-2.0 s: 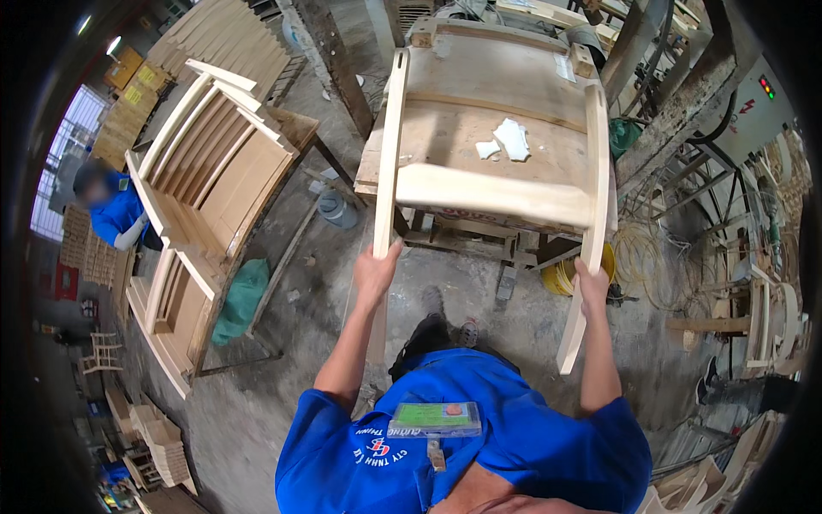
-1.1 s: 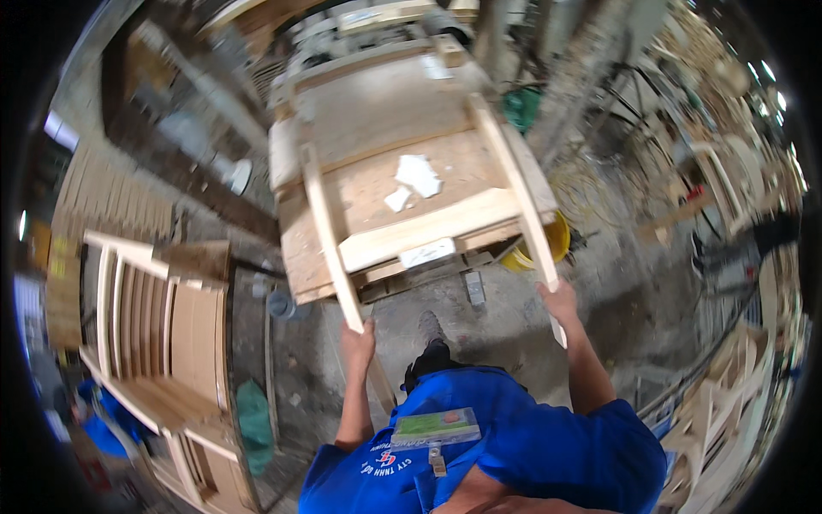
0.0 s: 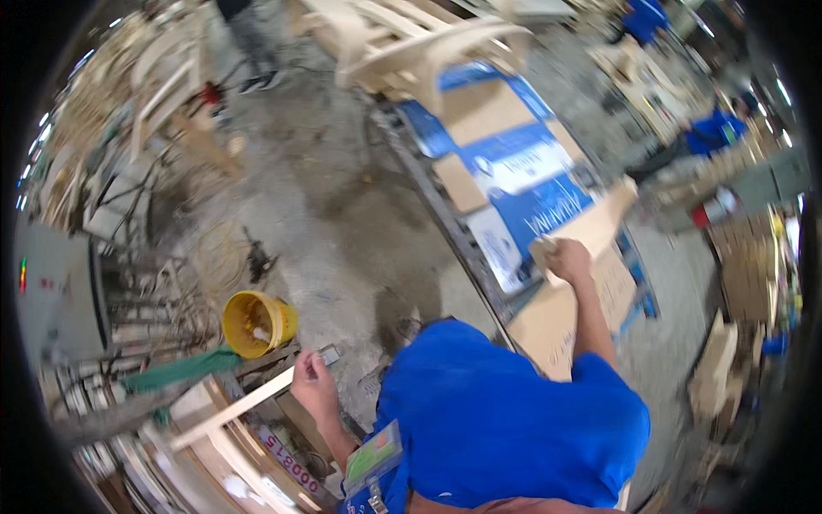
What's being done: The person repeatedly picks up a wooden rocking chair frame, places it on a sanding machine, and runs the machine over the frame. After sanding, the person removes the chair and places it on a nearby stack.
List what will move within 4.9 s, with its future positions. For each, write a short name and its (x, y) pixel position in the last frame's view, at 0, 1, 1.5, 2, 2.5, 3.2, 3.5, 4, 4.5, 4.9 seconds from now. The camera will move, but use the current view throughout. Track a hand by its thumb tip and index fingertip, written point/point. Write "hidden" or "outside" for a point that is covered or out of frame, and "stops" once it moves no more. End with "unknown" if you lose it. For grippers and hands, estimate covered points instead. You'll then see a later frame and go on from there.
H-shaped wooden chair frame: (254, 475) (267, 490) stops
curved wooden backrest panel: (593, 225) (215, 460) (152, 470) (159, 465) outside (169, 476) (160, 466) (160, 462) outside outside
left hand: (315, 357)/(309, 351) (322, 440)/(253, 394) outside/(145, 508) outside/(186, 511) outside outside outside outside outside outside

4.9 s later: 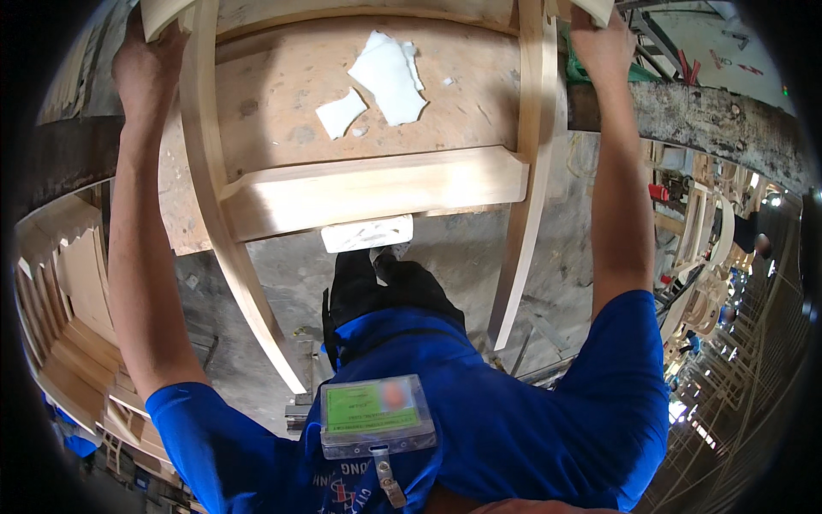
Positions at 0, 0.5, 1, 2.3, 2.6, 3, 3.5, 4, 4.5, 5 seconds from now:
H-shaped wooden chair frame: (375, 190) (375, 190) (375, 190) (375, 190) (382, 164) (415, 88) outside outside stops
curved wooden backrest panel: (162, 13) (597, 8) outside outside outside hidden hidden hidden hidden hidden
left hand: (170, 15)/(146, 8) (166, 15)/(144, 10) (164, 8)/outside (194, 209)/(193, 212) (240, 322)/(281, 311) (233, 272)/(262, 267) (198, 183)/(236, 196) (176, 123)/(216, 146) stops
right hand: (575, 3)/outside (559, 2)/outside (551, 10)/(555, 6) (536, 212)/(536, 190) (511, 278)/(495, 280) (541, 222)/(523, 224) (535, 174)/(521, 172) (515, 148)/(527, 142) (515, 151)/(529, 145) (515, 153)/(530, 149)

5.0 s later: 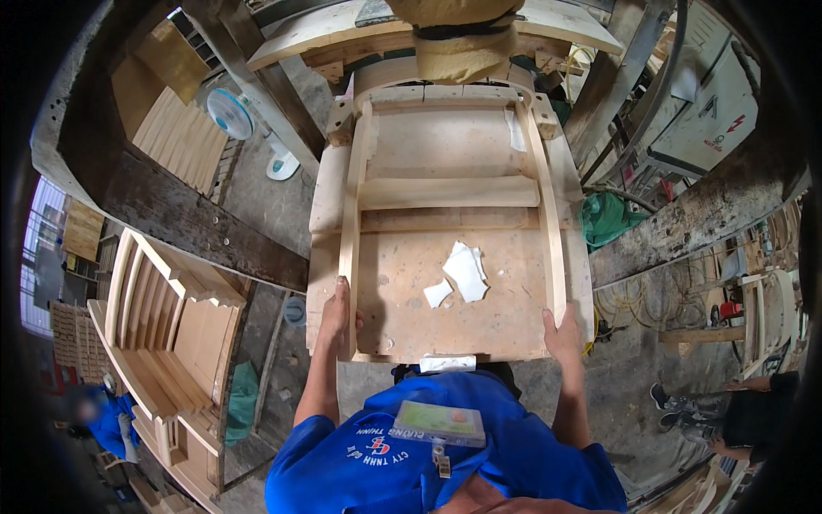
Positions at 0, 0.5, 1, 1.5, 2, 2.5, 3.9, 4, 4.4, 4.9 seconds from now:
curved wooden backrest panel: (443, 80) (441, 85) (442, 88) (442, 88) (443, 83) (448, 85) (466, 82) (464, 83) (447, 85) (450, 79)
left hand: (340, 277)/(357, 300) (340, 278)/(357, 303) (339, 278)/(355, 301) (337, 277)/(352, 301) (341, 289)/(361, 304) (341, 297)/(360, 313) (334, 308)/(353, 323) (335, 307)/(354, 322) (339, 304)/(358, 321) (317, 300)/(340, 315)
right hand: (549, 313)/(561, 308) (549, 312)/(562, 307) (552, 311)/(564, 307) (551, 312)/(565, 307) (551, 310)/(558, 304) (560, 309)/(544, 319) (563, 308)/(547, 318) (562, 309)/(547, 318) (564, 306)/(545, 315) (556, 315)/(538, 323)

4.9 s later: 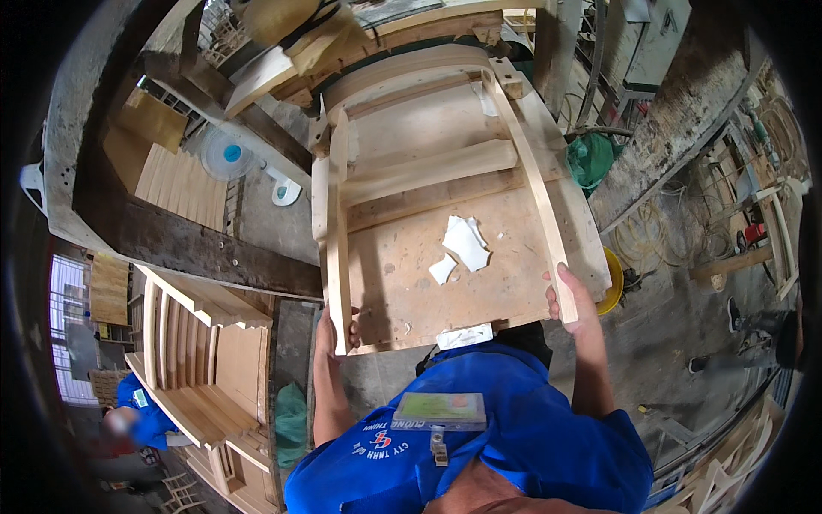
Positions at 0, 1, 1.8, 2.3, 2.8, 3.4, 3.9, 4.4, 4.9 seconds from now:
H-shaped wooden chair frame: (429, 171) (468, 219) (461, 264) (478, 287) (527, 394) (684, 393) (760, 322) (756, 307) (768, 278)
curved wooden backrest panel: (403, 67) (522, 84) (448, 128) (442, 130) (552, 277) hidden hidden hidden hidden
left hand: (331, 301)/(356, 311) (322, 347)/(345, 353) (403, 249)/(410, 258) (447, 271)/(445, 272) (470, 364)/(463, 354) (701, 392)/(703, 341) (708, 286)/(704, 279) (714, 271)/(708, 265) (732, 259)/(728, 258)
right hand: (563, 266)/(548, 278) (551, 341)/(541, 341) (541, 332)/(551, 331) (556, 356)/(564, 350) (586, 451)/(592, 447) (639, 484)/(636, 481) (713, 438)/(709, 435) (727, 402)/(719, 402) (754, 360)/(748, 363)

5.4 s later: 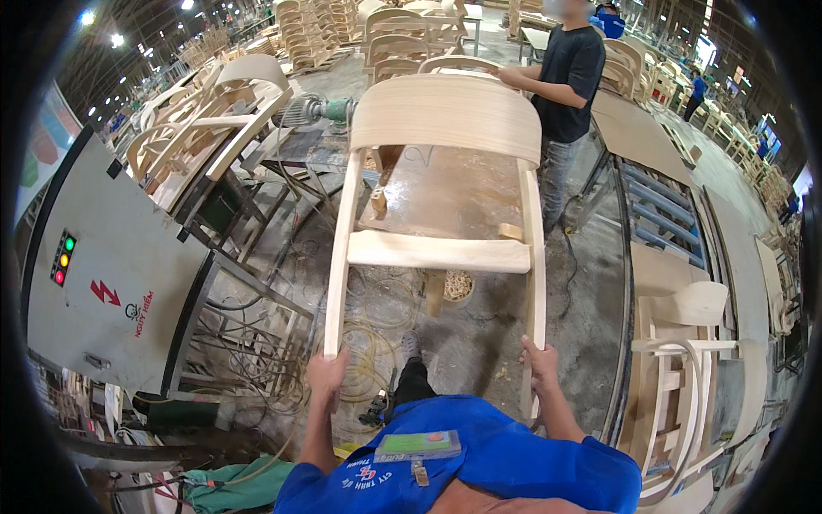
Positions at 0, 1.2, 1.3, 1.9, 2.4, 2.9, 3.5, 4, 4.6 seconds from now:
H-shaped wooden chair frame: (439, 252) (448, 179) (448, 179) (449, 178) (440, 173) stops
curved wooden backrest panel: (446, 116) (463, 99) (462, 99) (469, 94) (466, 85) stops
air blow gun with hose: hidden hidden hidden hidden hidden (196, 485) (213, 491) (187, 471) (172, 450)
left hand: (347, 349)/(340, 360) (370, 227)/(358, 238) (369, 226)/(357, 236) (400, 322)/(381, 317) (400, 440)/(406, 446) outside outside outside outside
right hand: (523, 337)/(527, 343) (508, 244)/(519, 251) (506, 242)/(519, 249) (504, 250)/(508, 251) (507, 286)/(499, 302) (376, 413)/(384, 416) (212, 484)/(213, 475) (176, 469)/(177, 458) (179, 450)/(183, 445)

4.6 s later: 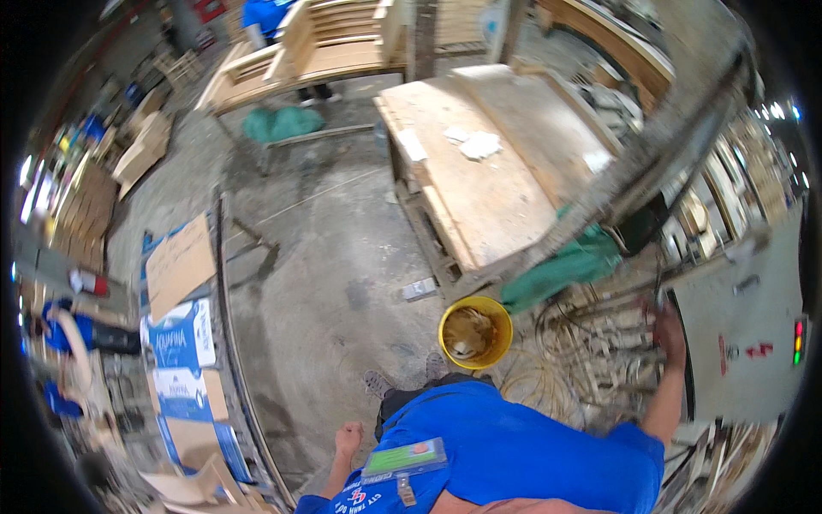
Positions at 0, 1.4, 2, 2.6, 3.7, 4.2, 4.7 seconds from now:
air blow gun with hose: (660, 308) hidden hidden (315, 400) (366, 491) (362, 487) (355, 473)
left hand: (363, 419)/(367, 426) (447, 439)/(460, 437) (449, 423)/(457, 419) (455, 446)/(457, 438) (476, 431)/(479, 433) (474, 432)/(475, 435) (453, 441)/(457, 441)
right hand: (649, 303)/(646, 305) (570, 312)/(575, 298) (578, 293)/(576, 273) (332, 393)/(318, 388) (368, 476)/(365, 467) (363, 469)/(363, 465) (356, 455)/(353, 453)

